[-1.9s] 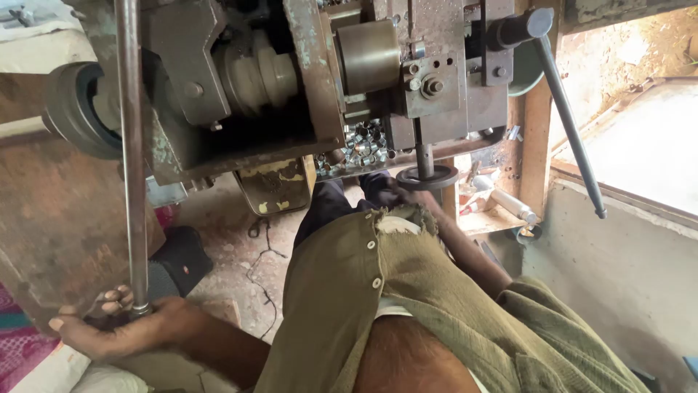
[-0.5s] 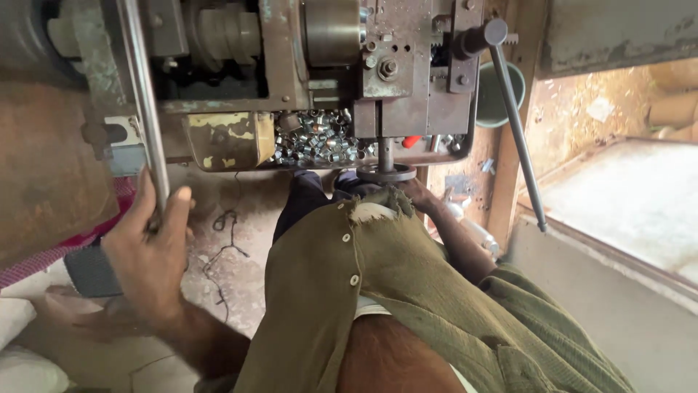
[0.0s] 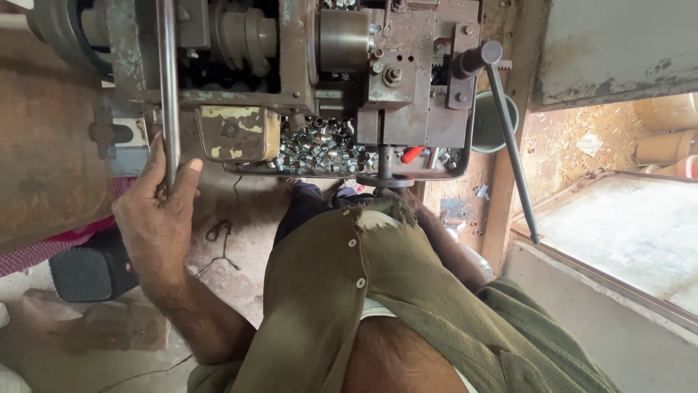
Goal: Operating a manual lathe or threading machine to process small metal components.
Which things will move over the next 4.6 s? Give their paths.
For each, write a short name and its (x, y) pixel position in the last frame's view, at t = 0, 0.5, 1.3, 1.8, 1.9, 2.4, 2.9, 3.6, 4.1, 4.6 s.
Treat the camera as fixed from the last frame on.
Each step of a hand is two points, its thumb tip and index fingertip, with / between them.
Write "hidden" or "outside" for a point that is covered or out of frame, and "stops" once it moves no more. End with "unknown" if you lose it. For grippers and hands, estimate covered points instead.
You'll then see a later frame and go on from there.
long steel lever: (167, 52) (186, 78) (139, 108) (126, 125) (122, 124) (116, 128) (124, 123) (129, 123) stops
dark metal handwheel: (385, 180) (394, 180) (392, 188) (394, 207) stops
left hand: (200, 163)/(161, 138) (203, 183)/(184, 170) (14, 278)/(51, 241) (67, 263)/outside (60, 255)/outside (49, 268)/outside (59, 262)/outside (59, 266)/(16, 286) (67, 260)/(11, 284) (60, 258)/(14, 267)
right hand: (386, 195)/(384, 177) (381, 189)/(374, 175) (375, 189)/(370, 186) (367, 210)/(370, 214) (360, 212)/(361, 215) (396, 234)/(394, 231) (398, 216)/(391, 224) (444, 198)/(414, 216) (443, 195)/(409, 203) (396, 212)/(391, 215)

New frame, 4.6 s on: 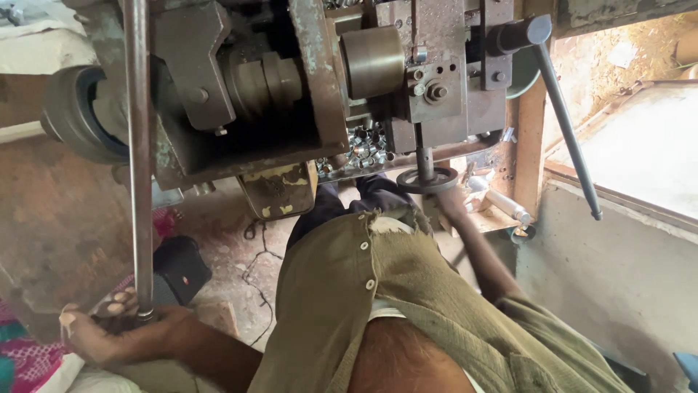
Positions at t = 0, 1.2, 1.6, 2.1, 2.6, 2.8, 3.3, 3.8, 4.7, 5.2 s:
long steel lever: (140, 153) (147, 149) (128, 157) (131, 156) (129, 149) (127, 149) (125, 147) (140, 144) (124, 150) (128, 147)
left hand: (113, 302)/(76, 319) (133, 302)/(97, 325) (103, 320)/(63, 349) (107, 312)/(61, 347) (113, 300)/(63, 338) (115, 299)/(61, 338) (104, 295)/(53, 332) (136, 298)/(91, 322) (122, 284)/(54, 342) (114, 285)/(58, 334)
right hand: (429, 185)/(425, 188) (406, 191)/(401, 182) (440, 193)/(434, 188) (469, 173)/(441, 174) (476, 166)/(441, 178) (475, 168)/(445, 174) (430, 184)/(424, 185) (418, 181)/(408, 181) (470, 170)/(443, 175) (476, 165)/(441, 179)

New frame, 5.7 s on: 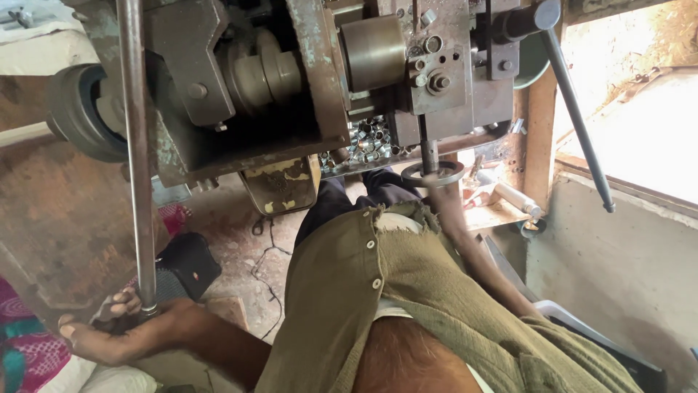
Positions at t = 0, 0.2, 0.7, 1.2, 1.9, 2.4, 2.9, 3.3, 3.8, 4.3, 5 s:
left hand: (124, 290)/(76, 332) (114, 293)/(68, 328) (140, 294)/(90, 334) (133, 280)/(74, 333) (140, 271)/(79, 332) (134, 274)/(81, 329) (119, 293)/(71, 328) (119, 293)/(81, 333) (130, 285)/(77, 329) (132, 270)/(69, 329) (137, 279)/(77, 333)
right hand: (430, 178)/(425, 186) (413, 177)/(413, 186) (423, 177)/(412, 175) (434, 178)/(429, 171) (488, 153)/(457, 170) (482, 157)/(452, 165) (448, 199)/(434, 203) (418, 176)/(411, 174) (431, 173)/(416, 180) (487, 154)/(461, 180) (431, 175)/(423, 187)

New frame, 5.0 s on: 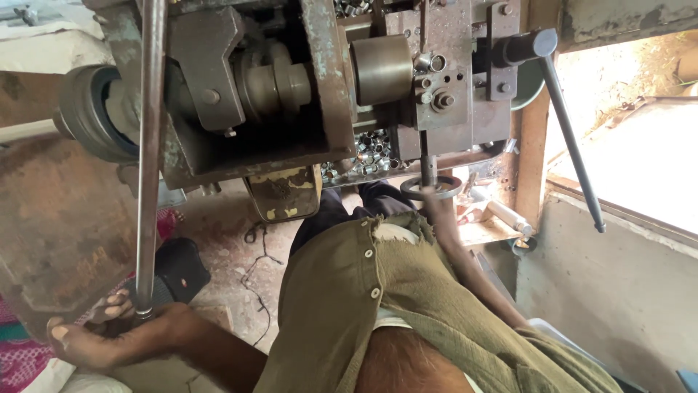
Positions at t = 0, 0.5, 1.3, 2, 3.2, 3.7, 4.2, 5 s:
long steel lever: (149, 153) (146, 154) (163, 149) (154, 161) (151, 152) (147, 154) stops
left hand: (134, 277)/(69, 331) (126, 282)/(69, 334) (142, 298)/(97, 325) (110, 307)/(59, 345) (115, 303)/(74, 332) (121, 296)/(71, 333) (124, 297)/(60, 343) (123, 292)/(72, 337)
right hand: (430, 188)/(420, 200) (420, 209)/(412, 202) (406, 190)/(406, 193) (420, 211)/(416, 205) (448, 185)/(430, 194) (428, 211)/(420, 205) (432, 198)/(419, 192) (482, 181)/(453, 195)

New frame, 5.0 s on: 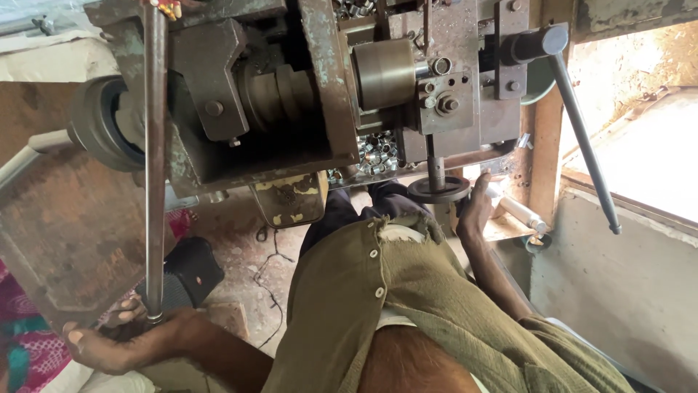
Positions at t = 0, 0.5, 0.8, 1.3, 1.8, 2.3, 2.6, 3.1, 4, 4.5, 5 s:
left hand: (132, 292)/(83, 336) (120, 304)/(77, 340) (132, 296)/(85, 338) (129, 302)/(88, 336) (139, 292)/(80, 342) (134, 296)/(82, 333) (123, 301)/(81, 332) (121, 305)/(83, 334) (149, 308)/(102, 337) (122, 299)/(71, 337) (120, 300)/(79, 332)
right hand: (489, 178)/(460, 193) (487, 174)/(448, 182) (418, 196)/(425, 192) (413, 220)/(410, 203) (434, 211)/(429, 206) (468, 190)/(445, 201) (486, 178)/(459, 198) (485, 177)/(450, 184) (425, 192)/(419, 195) (441, 201)/(436, 202) (482, 177)/(451, 182)

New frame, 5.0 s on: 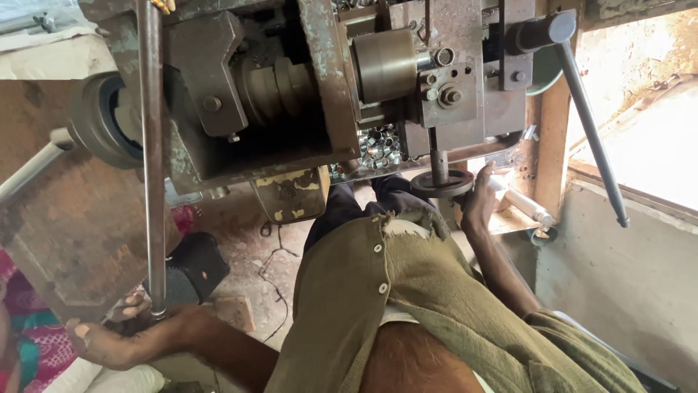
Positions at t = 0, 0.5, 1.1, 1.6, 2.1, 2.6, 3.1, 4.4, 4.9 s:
long steel lever: (153, 155) (150, 152) (154, 149) (164, 148) (169, 152) (156, 158) (158, 158) (161, 149) (155, 147)
left hand: (130, 299)/(90, 331) (132, 291)/(87, 329) (129, 298)/(89, 322) (150, 302)/(109, 320) (161, 307)/(126, 324) (132, 302)/(90, 335) (140, 300)/(94, 329) (139, 294)/(100, 323) (124, 307)/(90, 331)
right hand: (491, 170)/(459, 176) (493, 166)/(455, 174) (439, 191)/(436, 195) (436, 187)/(429, 188) (418, 186)/(417, 186) (453, 193)/(446, 193) (490, 171)/(458, 180) (451, 206)/(442, 205) (420, 194)/(416, 192)

